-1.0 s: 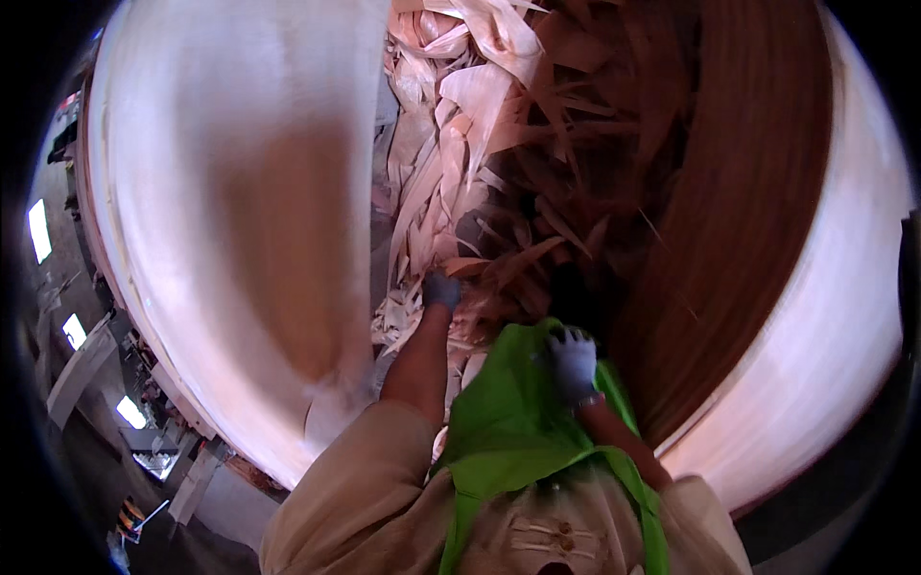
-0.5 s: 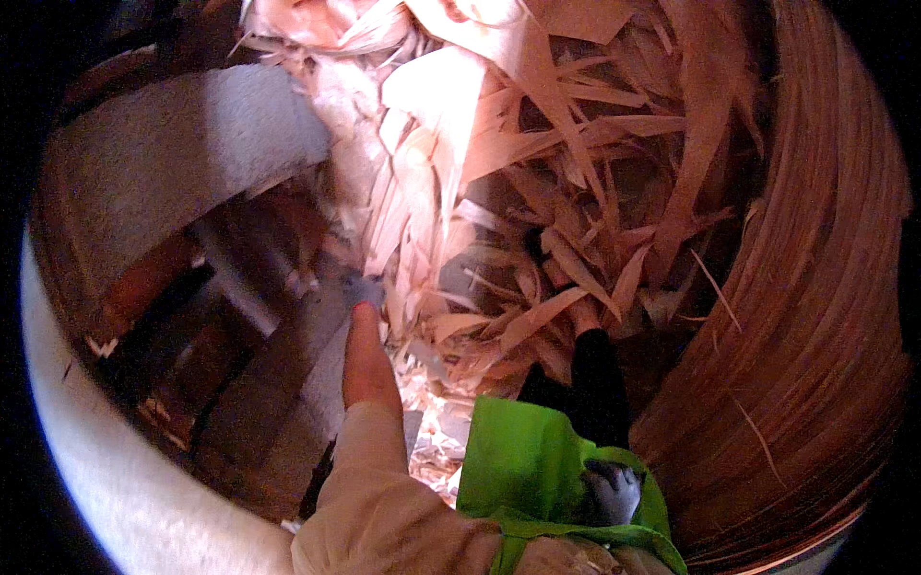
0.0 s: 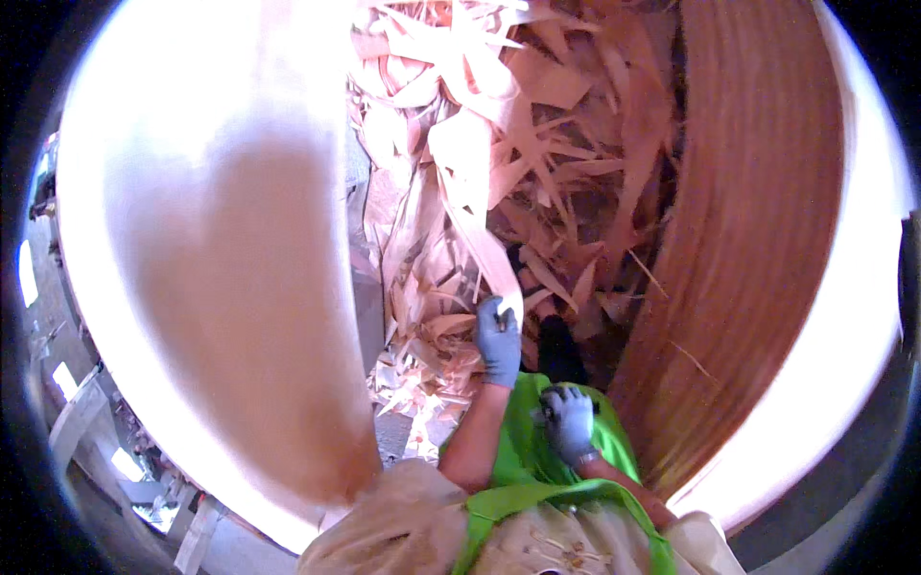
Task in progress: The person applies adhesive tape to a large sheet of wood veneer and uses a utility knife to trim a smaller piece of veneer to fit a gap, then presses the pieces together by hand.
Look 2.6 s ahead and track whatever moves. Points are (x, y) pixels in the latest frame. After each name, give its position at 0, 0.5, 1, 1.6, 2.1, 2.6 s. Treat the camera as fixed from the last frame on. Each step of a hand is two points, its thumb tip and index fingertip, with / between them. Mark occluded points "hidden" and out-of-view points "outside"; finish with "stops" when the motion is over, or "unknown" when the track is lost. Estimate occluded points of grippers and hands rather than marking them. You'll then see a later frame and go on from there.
tapered wood veneer scrap: (482, 247) (577, 487) (408, 463) hidden hidden hidden
dark utility knife: (548, 413) (648, 367) (819, 272) hidden outside outside
left hand: (510, 314)/(501, 298) outside outside outside (549, 568)/(540, 565) (532, 573)/(531, 571)
right hand: (548, 412)/(548, 399) (644, 379)/(641, 360) (799, 287)/(806, 257) unknown

